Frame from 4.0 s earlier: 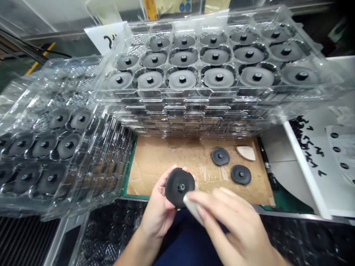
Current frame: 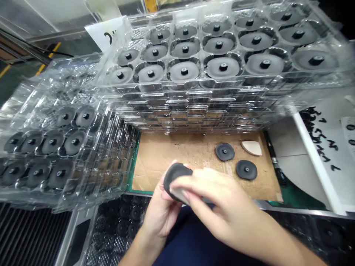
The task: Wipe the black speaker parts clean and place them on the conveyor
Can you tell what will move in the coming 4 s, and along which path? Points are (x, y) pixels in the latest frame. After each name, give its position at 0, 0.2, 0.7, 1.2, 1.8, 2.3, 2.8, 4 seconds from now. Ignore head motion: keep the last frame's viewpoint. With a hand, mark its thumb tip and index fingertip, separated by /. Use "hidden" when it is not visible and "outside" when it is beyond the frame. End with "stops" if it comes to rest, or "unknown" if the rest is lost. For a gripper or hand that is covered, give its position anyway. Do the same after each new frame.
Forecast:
black speaker part: (177, 182) (178, 183) (177, 183) (176, 177) (185, 189) (181, 180) (178, 171) (191, 195)
beige wedge sponge: (180, 194) (177, 200) (179, 167) (202, 190) (183, 168) (207, 178) (203, 176) (197, 183)
left hand: (180, 184)/(178, 163) (180, 186)/(178, 165) (167, 186)/(176, 163) (161, 184)/(177, 159) (178, 199)/(187, 167) (170, 191)/(177, 158) (163, 174)/(173, 151) (189, 207)/(189, 166)
right hand: (176, 193)/(163, 191) (185, 195)/(169, 191) (194, 166)/(176, 166) (204, 185)/(198, 181) (197, 181)/(183, 167) (208, 172)/(202, 170) (203, 180)/(201, 173) (206, 192)/(189, 184)

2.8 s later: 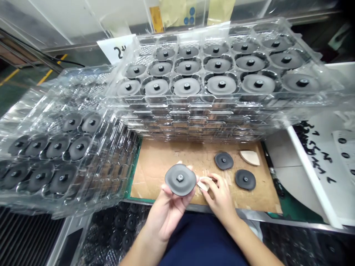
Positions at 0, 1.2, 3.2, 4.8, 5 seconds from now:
black speaker part: (180, 180) (192, 204) (182, 214) (151, 226) (149, 218)
beige wedge sponge: (203, 185) (200, 194) (167, 201) hidden (172, 178)
left hand: (166, 182)/(175, 160) (191, 216)/(190, 175) (181, 213)/(190, 190) (144, 224)/(165, 199) (138, 227)/(162, 196)
right hand: (204, 189)/(201, 182) (207, 201)/(192, 193) (190, 195)/(174, 195) (149, 205)/(134, 211) (174, 176)/(167, 175)

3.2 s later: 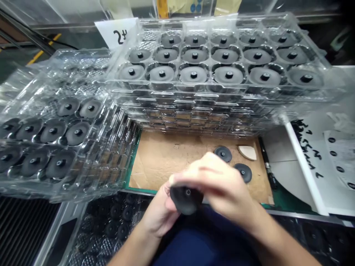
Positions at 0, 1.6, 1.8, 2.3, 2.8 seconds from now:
black speaker part: (186, 197) (155, 207) (153, 200) (159, 193) (186, 200)
beige wedge sponge: (174, 181) hidden (178, 164) (178, 169) (179, 173)
left hand: (186, 195)/(193, 176) (148, 205)/(168, 184) (143, 207)/(165, 180) (140, 196)/(166, 172) (193, 219)/(161, 167)
right hand: (196, 177)/(179, 178) (154, 187)/(138, 193) (175, 164)/(169, 162) (193, 170)/(187, 170) (198, 199)/(193, 190)

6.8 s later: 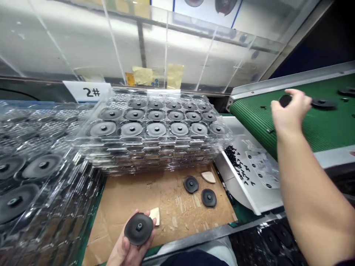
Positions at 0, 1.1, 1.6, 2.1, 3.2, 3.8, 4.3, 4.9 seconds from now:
beige wedge sponge: (155, 216) (152, 198) (144, 197) (149, 206) (165, 210) (166, 228) (179, 186) (186, 211)
black speaker part: hidden (122, 206) (127, 207) (131, 217) (149, 209) (152, 213) (155, 209) (148, 206)
black speaker part: (286, 100) (174, 184) stops
right hand: (271, 100)/(275, 92) (153, 205)/(149, 196) (147, 216)/(136, 213) (154, 208)/(142, 209) (169, 220)/(157, 217) (171, 224)/(160, 219) (178, 200)/(171, 190) (186, 211)/(179, 211)

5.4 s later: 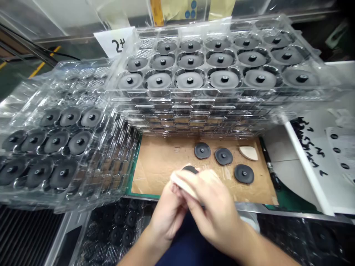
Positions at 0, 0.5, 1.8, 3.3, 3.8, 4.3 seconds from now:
beige wedge sponge: (183, 184) (186, 176) (192, 202) (189, 177) (187, 173) hidden
black speaker part: (190, 173) (195, 192) (183, 183) (189, 200) (188, 195) hidden
left hand: (184, 183)/(185, 162) (193, 193)/(193, 169) (189, 187)/(187, 165) (187, 205)/(201, 177) (178, 208)/(194, 183) unknown
right hand: (195, 187)/(181, 173) (195, 191)/(180, 180) (190, 194)/(175, 189) (196, 186)/(180, 191) (190, 182)/(172, 187) (186, 178)/(169, 180)

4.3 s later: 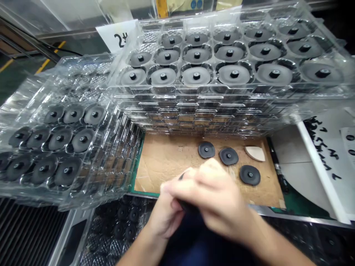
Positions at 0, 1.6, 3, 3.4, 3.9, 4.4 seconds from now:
beige wedge sponge: hidden hidden (179, 199) (186, 206) (197, 187) (194, 195)
black speaker part: hidden (191, 203) (186, 182) (184, 187) (182, 182) (175, 176)
right hand: (191, 181)/(174, 182) (195, 183)/(176, 187) (185, 195)/(172, 192) (190, 200)/(176, 200) (201, 194)/(188, 189) (195, 187)/(191, 188)

